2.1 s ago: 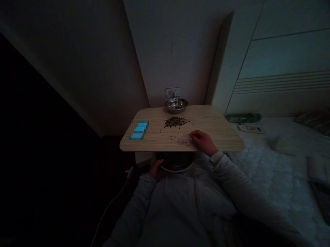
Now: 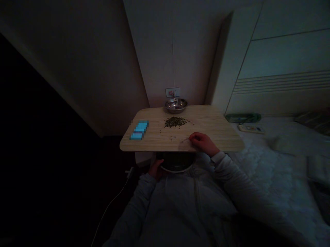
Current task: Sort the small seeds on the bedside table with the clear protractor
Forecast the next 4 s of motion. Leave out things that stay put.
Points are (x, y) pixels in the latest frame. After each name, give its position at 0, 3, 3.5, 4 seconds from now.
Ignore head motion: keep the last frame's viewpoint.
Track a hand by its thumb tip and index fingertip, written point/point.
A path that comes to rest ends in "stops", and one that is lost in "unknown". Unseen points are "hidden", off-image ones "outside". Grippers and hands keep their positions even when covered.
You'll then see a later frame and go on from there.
left hand: (164, 159)/(166, 158) (166, 169)/(162, 171) unknown

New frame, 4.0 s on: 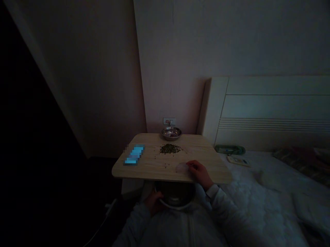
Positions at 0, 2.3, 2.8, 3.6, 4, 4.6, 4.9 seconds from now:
clear plastic protractor: (183, 167) (173, 169) (183, 162) (178, 160) (175, 163) (176, 163) (174, 166)
left hand: (165, 195)/(165, 188) (157, 199)/(157, 194) (157, 198)/(158, 193) (158, 197)/(157, 195) (158, 197)/(158, 191) stops
right hand: (187, 165)/(186, 163) (176, 167)/(176, 166) (186, 160)/(186, 158) (180, 159)/(180, 158) (178, 162)/(178, 160) (178, 163)/(178, 161) (177, 165)/(176, 163)

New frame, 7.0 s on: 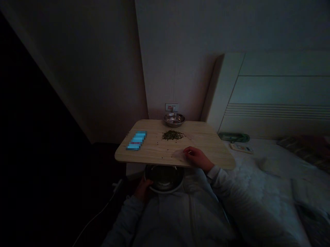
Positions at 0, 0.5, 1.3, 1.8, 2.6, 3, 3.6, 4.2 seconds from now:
clear plastic protractor: (179, 155) (173, 155) (175, 148) (174, 148) (175, 145) (171, 144) (171, 145) (170, 149)
right hand: (183, 153)/(182, 152) (176, 155)/(175, 153) (178, 147)/(177, 145) (177, 147)/(176, 146) (177, 144)/(177, 143) (174, 144)/(174, 141) (174, 143)/(173, 140) (171, 148)/(171, 145)

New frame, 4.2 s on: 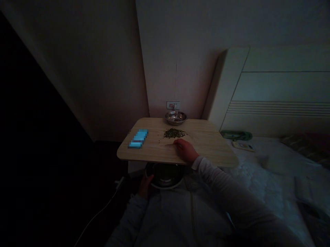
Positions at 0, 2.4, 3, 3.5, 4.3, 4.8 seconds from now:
clear plastic protractor: (171, 147) (185, 132) (176, 138) (172, 144) (188, 150) (175, 159)
large metal basin: (165, 174) hidden (165, 175) (165, 174) (173, 175) (171, 175)
right hand: (172, 146)/(172, 143) (186, 132)/(187, 130) (176, 143)/(177, 139) (176, 148)/(175, 143) (191, 150)/(191, 148) (180, 158)/(180, 156)

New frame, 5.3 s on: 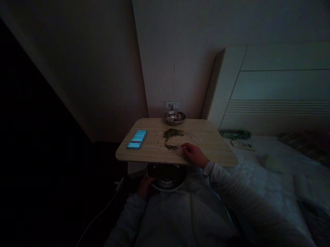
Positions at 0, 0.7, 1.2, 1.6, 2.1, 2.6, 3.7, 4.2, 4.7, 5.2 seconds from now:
clear plastic protractor: (179, 151) (166, 157) (182, 144) (179, 145) (182, 148) (182, 151) (178, 148) (177, 149) (174, 150) (172, 159)
left hand: (155, 177)/(154, 176) (154, 177)/(151, 176) (155, 177)/(153, 174) (159, 173)/(159, 170) stops
right hand: (180, 150)/(180, 148) (170, 155)/(169, 152) (184, 143)/(184, 141) (182, 142)/(183, 141) (185, 145)/(185, 144) (185, 149)/(185, 148) (182, 147)/(181, 146) (180, 148)/(180, 146) (176, 149)/(176, 147) (174, 155)/(173, 153)

